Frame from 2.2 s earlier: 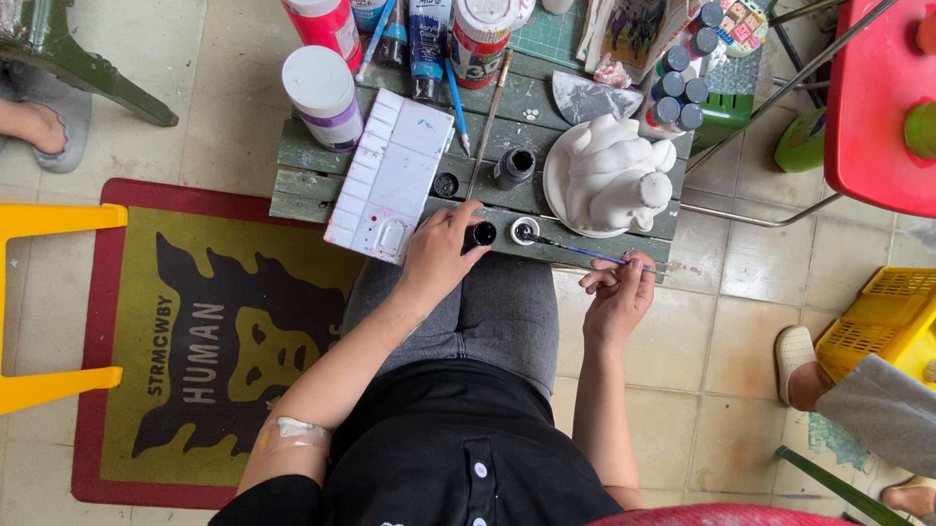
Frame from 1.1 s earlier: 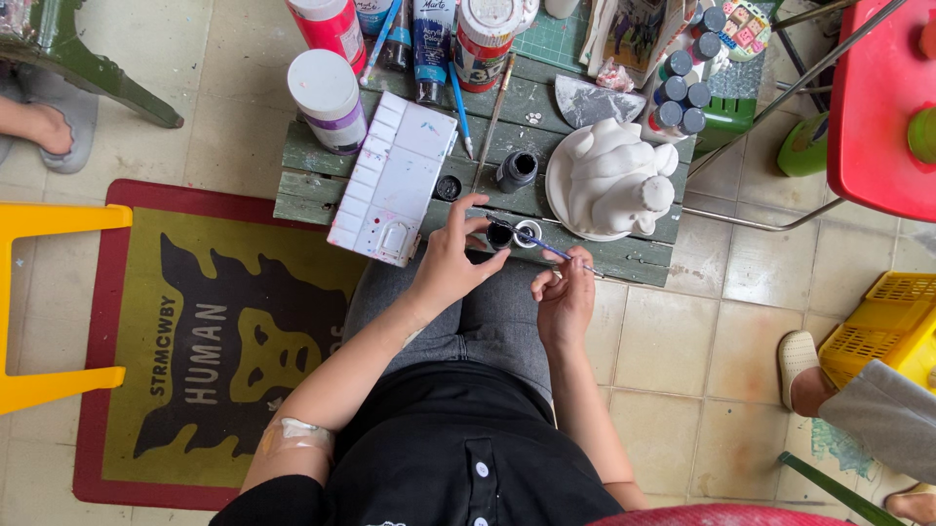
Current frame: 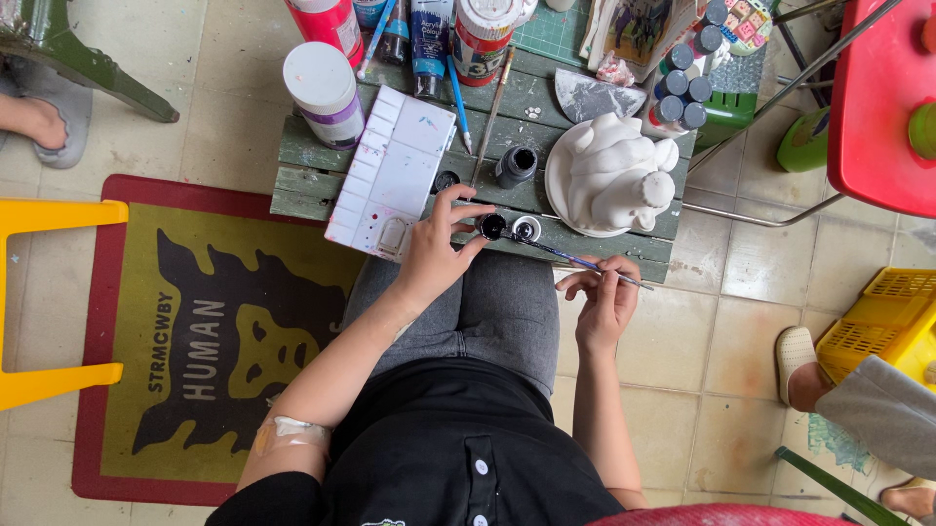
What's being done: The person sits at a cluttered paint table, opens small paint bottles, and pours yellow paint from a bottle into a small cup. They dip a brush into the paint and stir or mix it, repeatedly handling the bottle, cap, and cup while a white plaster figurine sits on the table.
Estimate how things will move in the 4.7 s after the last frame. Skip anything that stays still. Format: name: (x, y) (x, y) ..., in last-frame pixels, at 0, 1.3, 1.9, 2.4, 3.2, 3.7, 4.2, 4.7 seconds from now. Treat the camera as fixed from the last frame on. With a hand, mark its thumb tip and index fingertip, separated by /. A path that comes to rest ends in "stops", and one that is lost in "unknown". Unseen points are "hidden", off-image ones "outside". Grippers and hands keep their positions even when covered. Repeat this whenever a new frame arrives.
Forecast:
thin blue paintbrush: (575, 260) (634, 273) (536, 200) (575, 204) (552, 268) (540, 269) (541, 264) (533, 247)
white bottle cap: (526, 229) (526, 229) (520, 234) (485, 258) (457, 226) stops
left hand: (487, 237)/(470, 192) (488, 243)/(473, 195) (485, 247)/(470, 190) (475, 248)/(487, 244) (440, 205)/(473, 219) (447, 209)/(474, 227) (447, 208)/(472, 225) (452, 210)/(472, 216)
right hand: (614, 272)/(608, 266) (558, 322)/(587, 331) (506, 246)/(523, 242) (466, 276)/(523, 267) (595, 286)/(571, 276) (569, 281)/(553, 275) (575, 278)/(558, 272) (584, 253)/(563, 251)

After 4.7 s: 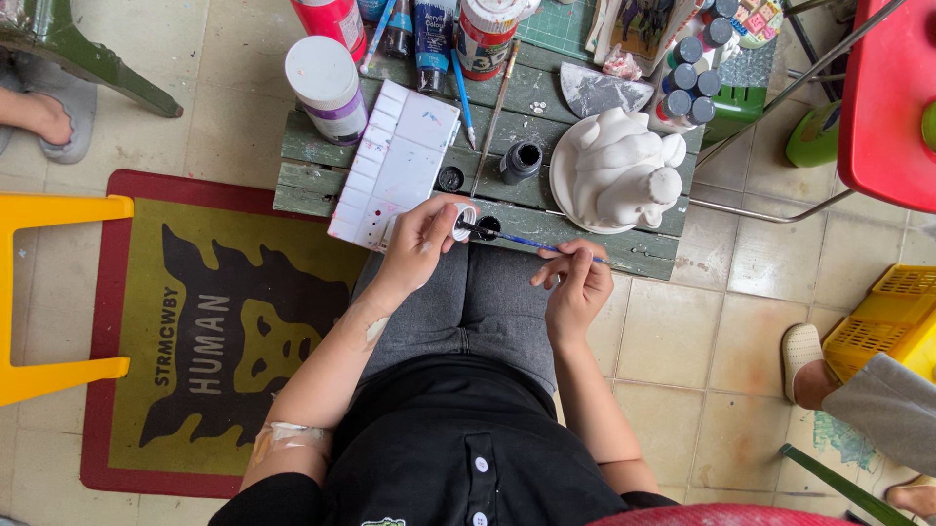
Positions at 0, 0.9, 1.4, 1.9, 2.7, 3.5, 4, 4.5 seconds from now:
thin blue paintbrush: (537, 244) (530, 237) (560, 245) (565, 262) (571, 246) (580, 255) (606, 252) (585, 243)
white bottle cap: (464, 222) (471, 221) (445, 224) (456, 220) hidden hidden hidden hidden
left hand: (455, 207)/(476, 212) (461, 225)/(478, 195) (453, 243)/(429, 208) (460, 238)/(450, 179) (487, 246)/(486, 219) stops
right hand: (589, 250)/(567, 248) (576, 240)/(553, 239) (613, 258)/(591, 251) (601, 272)/(584, 266) (611, 250)/(591, 246) (603, 254)/(589, 253) (648, 252)/(628, 251) (625, 240)/(605, 242)

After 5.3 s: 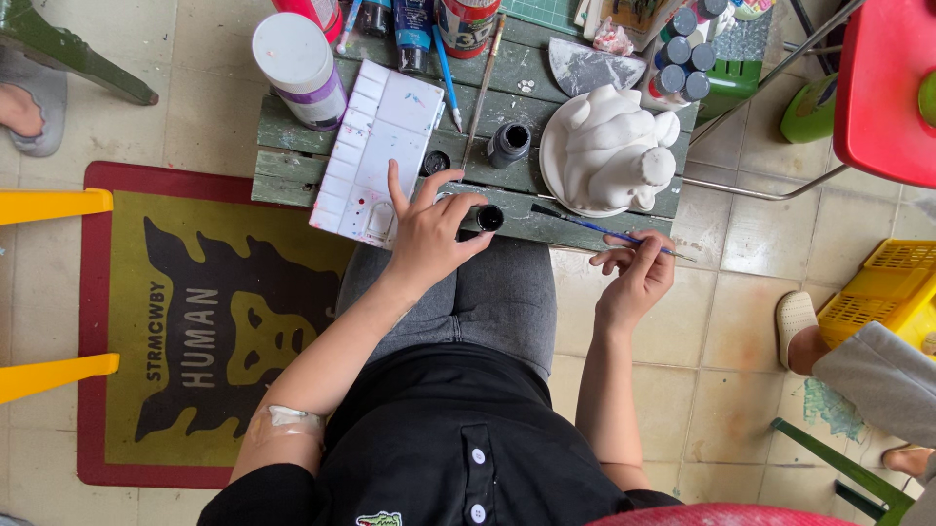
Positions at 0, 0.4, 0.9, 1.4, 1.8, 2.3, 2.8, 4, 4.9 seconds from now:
thin blue paintbrush: (607, 232) (608, 235) (602, 237) (580, 249) (562, 254) (576, 234) (583, 249) (543, 213) hidden
small black paint bottle: (483, 219) (491, 217) (496, 216) (496, 216) (496, 216) (496, 216) (493, 218) (402, 192) (421, 190)
left hand: (489, 232)/(478, 206) (498, 231)/(484, 208) (497, 243)/(479, 203) (456, 222)/(440, 194) (461, 218)/(456, 182) (465, 240)/(454, 186) (498, 235)/(490, 211) (417, 206)/(396, 182) (431, 205)/(409, 179)
right hand: (659, 240)/(637, 238) (659, 244)/(637, 242) (654, 244)/(632, 243) (622, 258)/(604, 252) (584, 262)/(576, 250) (626, 241)/(604, 237) (620, 261)/(607, 254) (572, 230)/(572, 222) unknown

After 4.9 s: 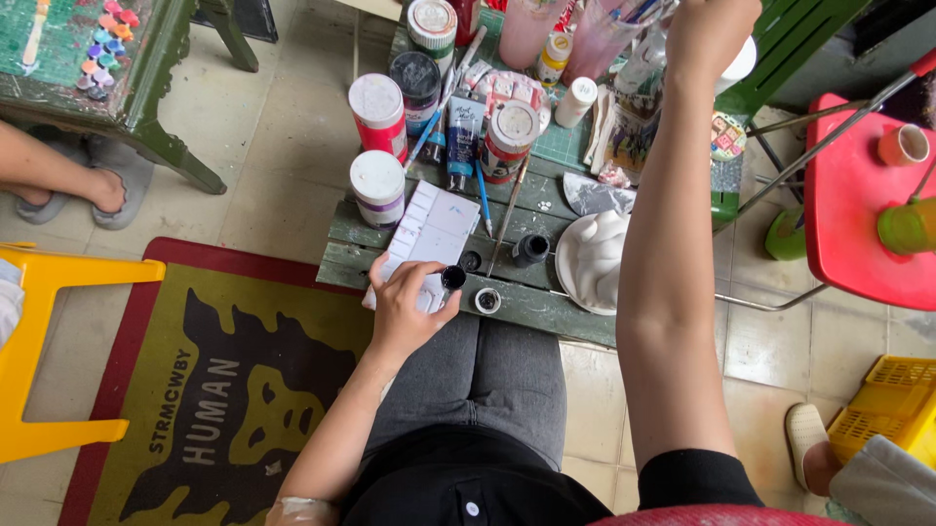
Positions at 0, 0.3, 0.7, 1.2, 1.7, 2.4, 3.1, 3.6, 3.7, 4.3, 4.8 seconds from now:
small black paint bottle: (450, 279) (447, 267) (450, 266) (434, 268) (446, 287) (436, 283) (452, 294) (464, 308) (462, 307) (470, 308) (473, 305)
white bottle cap: (487, 301) (487, 301) (487, 301) (487, 301) (491, 297) hidden hidden (510, 288) stops
small black bottle cap: (471, 262) (471, 262) (471, 262) (471, 262) (471, 262) (468, 257) (473, 291) (488, 308) stops
left hand: (457, 292)/(441, 269) (451, 282)/(436, 260) (455, 281)/(440, 258) (437, 282)/(425, 256) (449, 299)/(442, 275) (439, 294)/(428, 267) (453, 305)/(461, 279) (477, 319)/(476, 302) (478, 314)/(476, 306) (480, 317)/(476, 310) (471, 292)/(470, 301)

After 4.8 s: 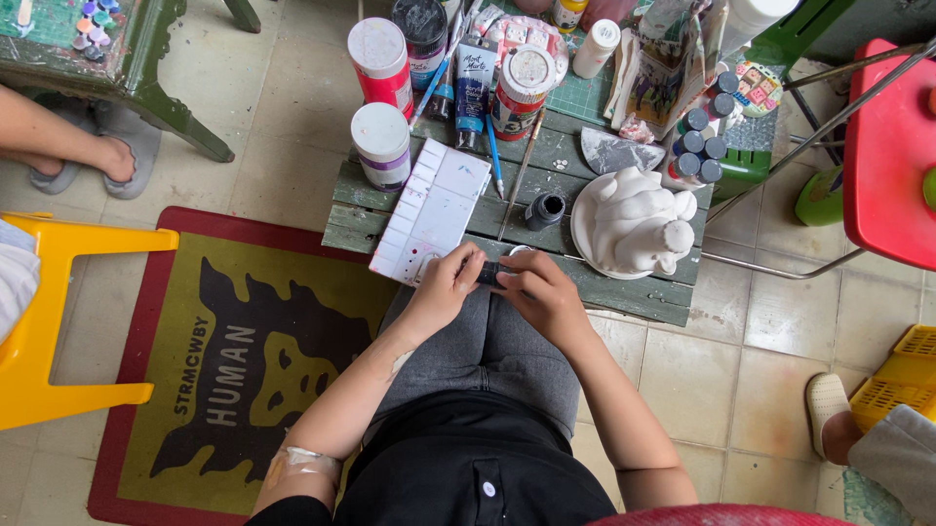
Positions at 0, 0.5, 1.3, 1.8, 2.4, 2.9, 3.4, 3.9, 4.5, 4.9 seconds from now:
small black paint bottle: (484, 272) (491, 261) (480, 262) (426, 286) (471, 242) (323, 189) hidden hidden hidden hidden
white bottle cap: (521, 251) (521, 251) (521, 251) (521, 251) (521, 251) (521, 251) (523, 253) (525, 255) (543, 258) (568, 232)
small black bottle cap: (500, 275) (513, 257) (497, 257) (444, 278) (488, 234) (333, 179) hidden hidden hidden hidden
left hand: (482, 258)/(482, 267) (502, 275)/(499, 249) (484, 277)/(480, 245) (447, 295)/(449, 260) (483, 258)/(487, 216) (332, 202)/(316, 171) (384, 164)/(363, 141) (483, 261)/(484, 235) (535, 282)/(538, 246) (514, 257)/(513, 204)
right hand: (498, 292)/(504, 276) (519, 266)/(523, 245) (492, 261)/(499, 241) (490, 267)/(493, 241) (496, 245)/(497, 224) (429, 257)/(427, 242) (473, 269)/(468, 258) (528, 263)/(537, 246) (551, 274)/(540, 253) (546, 249)/(567, 227)

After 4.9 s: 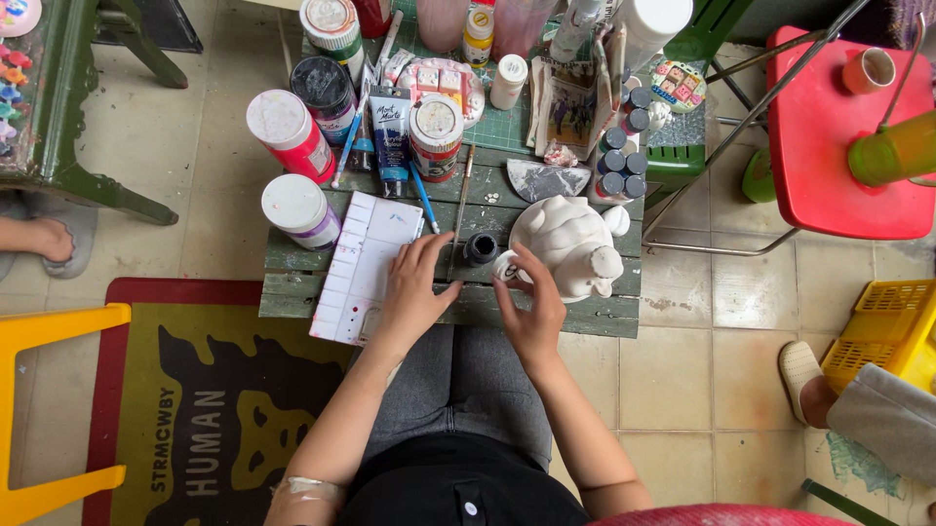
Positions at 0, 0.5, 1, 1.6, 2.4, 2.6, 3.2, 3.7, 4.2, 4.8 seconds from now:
white bottle cap: (507, 267) (500, 255) (503, 267) (480, 269) (480, 246) (493, 211) (496, 143) (502, 137) stops
black paint bottle with barcode label: (478, 251) (478, 257) (470, 276) (444, 274) (465, 238) (481, 216) (492, 150) stops
small whitish paint bottle: hidden hidden hidden hidden hidden (624, 194) (644, 202) (524, 244) (464, 269) (431, 251)
small dark grey bottle cap: (633, 186) (633, 186) (633, 186) (633, 186) (633, 186) (633, 186) (668, 198) (553, 239) (483, 269) (492, 256)
left hand: (468, 290)/(458, 239) (481, 280)/(474, 239) (484, 300)/(482, 260) (465, 304)/(460, 259) (460, 261)/(466, 222) (485, 239)/(478, 203) (491, 177)/(481, 124) (526, 248)/(528, 236) (465, 240)/(470, 269) (408, 222)/(441, 249)
right hand: (496, 280)/(512, 256) (492, 274)/(501, 242) (500, 277)/(505, 271) (483, 278)/(482, 267) (488, 266)/(500, 243) (631, 221)/(620, 211) (669, 210)/(671, 207) (541, 255)/(552, 226) (496, 288)/(480, 271) (486, 278)/(502, 256)

